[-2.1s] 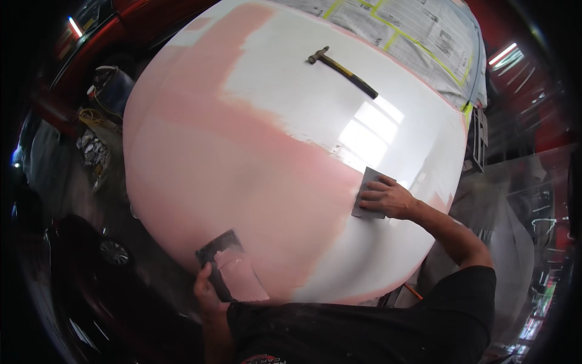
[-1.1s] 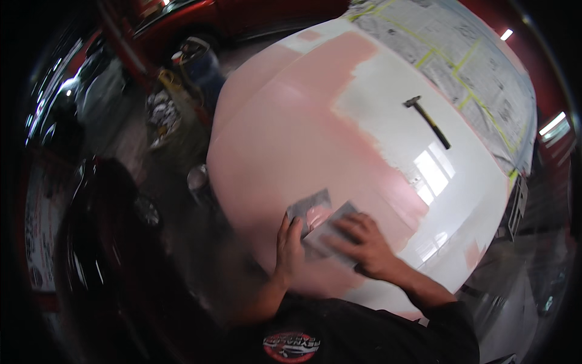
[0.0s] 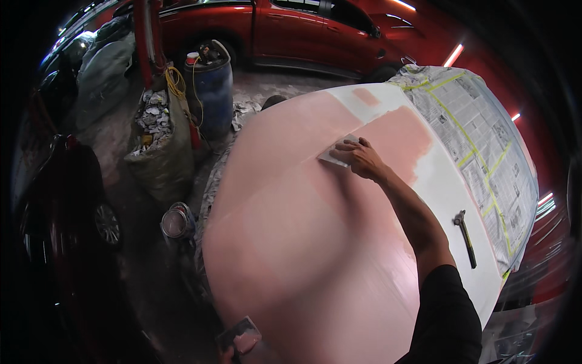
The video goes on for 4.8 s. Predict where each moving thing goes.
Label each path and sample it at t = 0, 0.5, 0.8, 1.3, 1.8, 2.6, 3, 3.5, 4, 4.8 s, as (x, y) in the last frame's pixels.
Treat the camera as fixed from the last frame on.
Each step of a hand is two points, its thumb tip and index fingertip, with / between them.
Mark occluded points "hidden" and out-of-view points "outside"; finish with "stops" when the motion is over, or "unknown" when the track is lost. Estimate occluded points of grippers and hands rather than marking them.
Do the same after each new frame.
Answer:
small metal filler spreader: (338, 152) (336, 150) (356, 177) (425, 277) (445, 327) (404, 359) (408, 294) (340, 152) (350, 146) (345, 154)
large metal putty plate with dark grip: (244, 340) (249, 343) (257, 350) outside (358, 361) outside (275, 331) (242, 340) (244, 336) (257, 342)
left hand: (229, 346)/(236, 333) (230, 347)/(236, 336) (230, 353)/(239, 338) outside/(299, 358) (350, 363)/(353, 350) outside/(399, 355) (272, 349)/(249, 332) (234, 347)/(226, 339) (246, 349)/(231, 338) (248, 349)/(237, 338)
right hand: (356, 159)/(333, 152) (351, 159)/(330, 149) (375, 187)/(352, 181) (424, 291)/(417, 281) (443, 339)/(439, 331) outside/(403, 361) (401, 309)/(395, 292) (354, 159)/(335, 150) (366, 156)/(346, 147) (365, 159)/(343, 155)

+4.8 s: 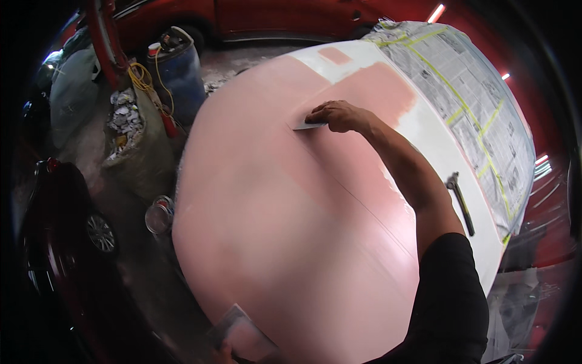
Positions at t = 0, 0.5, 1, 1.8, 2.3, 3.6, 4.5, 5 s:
small metal filler spreader: (310, 120) (393, 205) (440, 279) (402, 335) (313, 107) (448, 291) (337, 162) (291, 122)
large metal putty plate with dark grip: (242, 335) (270, 362) outside (359, 338) (236, 343) outside (247, 356) (244, 347)
left hand: (234, 343)/(221, 332) outside/(236, 355) outside/(285, 361) (344, 334)/(348, 321) (227, 342)/(234, 331) outside/(330, 357) (223, 358)/(224, 341) (221, 347)/(220, 333)
right hand: (333, 122)/(308, 121) (409, 215)/(386, 209) (440, 289)/(432, 283) (400, 350)/(393, 347) (329, 112)/(310, 101) (455, 299)/(444, 294) (353, 176)/(326, 162) (311, 127)/(284, 122)

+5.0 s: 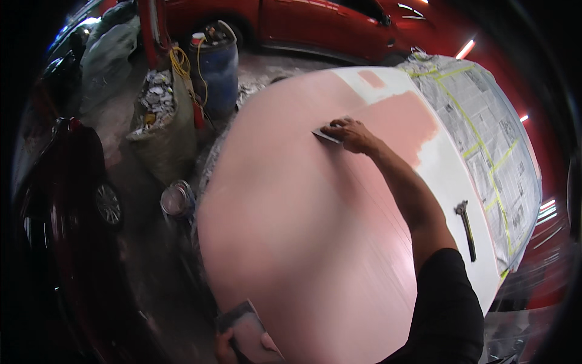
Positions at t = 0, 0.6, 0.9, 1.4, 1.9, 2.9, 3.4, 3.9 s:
small metal filler spreader: (330, 132) (423, 266) (436, 313) outside (363, 185) (419, 291) (431, 341) outside
large metal putty plate with dark grip: (249, 334) outside outside (373, 349) (277, 345) outside outside outside
left hand: (226, 330)/(227, 317) outside/(290, 352) outside (365, 345)/(371, 336) (252, 344)/(255, 321) outside/(287, 363) outside (362, 362)/(366, 354)
right hand: (347, 140)/(324, 131) (431, 279)/(414, 272) (436, 325)/(427, 317) outside (374, 199)/(353, 183) (424, 303)/(409, 298) (442, 347)/(427, 344) outside

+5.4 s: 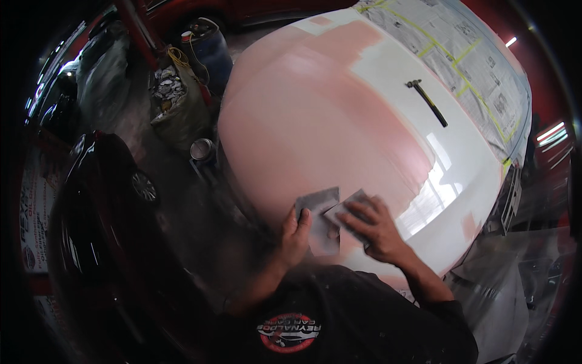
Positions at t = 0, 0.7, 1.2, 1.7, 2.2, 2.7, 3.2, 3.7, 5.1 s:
small metal filler spreader: (350, 213) (293, 103) (256, 98) (253, 96) (303, 141) (375, 228) (311, 221) (274, 193) (258, 104)
large metal putty plate with dark grip: (319, 220) (237, 217) (238, 208) (243, 209) (244, 214) (275, 236) (283, 213) (244, 183) (246, 212)
left hand: (306, 210)/(316, 205) (220, 219)/(225, 214) (223, 211)/(227, 208) (225, 210)/(228, 213) (225, 218)/(229, 214) (251, 233)/(255, 222) (268, 209)/(273, 199) (221, 191)/(244, 173) (233, 209)/(234, 207)
right hand: (360, 233)/(341, 215) (304, 108)/(284, 99) (266, 99)/(249, 100) (263, 93)/(250, 95) (313, 147)/(295, 148) (379, 246)/(363, 234) (326, 243)/(298, 229) (295, 208)/(259, 196) (270, 99)/(261, 103)

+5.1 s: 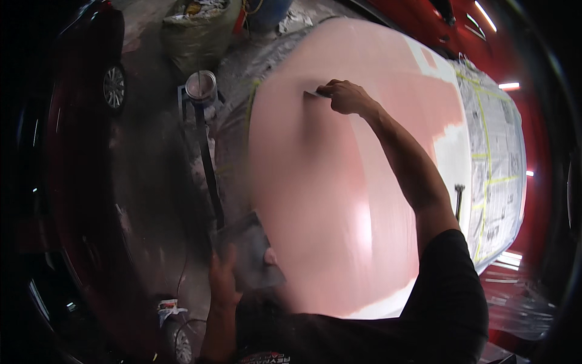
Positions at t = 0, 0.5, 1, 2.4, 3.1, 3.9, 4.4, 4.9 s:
small metal filler spreader: (317, 94) (354, 258) (355, 312) (344, 209) (361, 312) (346, 310) (371, 135) (339, 82)
large metal putty plate with dark grip: (247, 254) (284, 306) (308, 334) (270, 289) (290, 321) (324, 308) (248, 238) (254, 234)
left hand: (231, 245)/(228, 233) (268, 304)/(271, 285) (300, 331)/(303, 314) (248, 286)/(251, 269) (275, 316)/(283, 301) (315, 306)/(320, 286) (231, 239)/(225, 220) (241, 232)/(238, 220)
right hand: (337, 101)/(320, 95) (357, 272)/(348, 257) (353, 320)/(349, 309) (353, 224)/(334, 210) (359, 323)/(348, 314) (338, 328)/(339, 313) (384, 147)/(368, 126) (343, 91)/(333, 76)

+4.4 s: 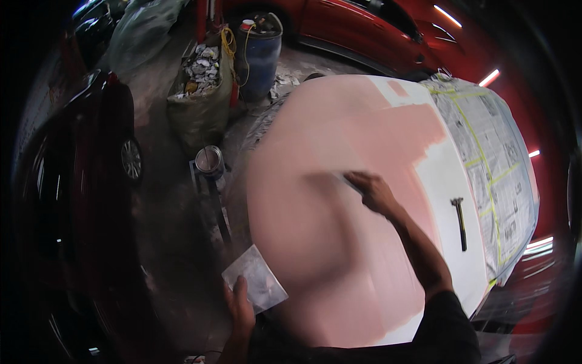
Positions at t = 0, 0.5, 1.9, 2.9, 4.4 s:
small metal filler spreader: (351, 181) (320, 142) (388, 323) (326, 131) (415, 328)
large metal putty plate with dark grip: (255, 279) (262, 278) (301, 330) (257, 291) (305, 331)
left hand: (240, 279)/(235, 266) (251, 277)/(249, 268) (287, 330)/(281, 314) (240, 287)/(237, 276) (292, 325)/(299, 310)
right hand: (365, 189)/(347, 174) (325, 149)/(315, 137) (388, 337)/(377, 328) (336, 135)/(326, 124) (411, 345)/(417, 326)

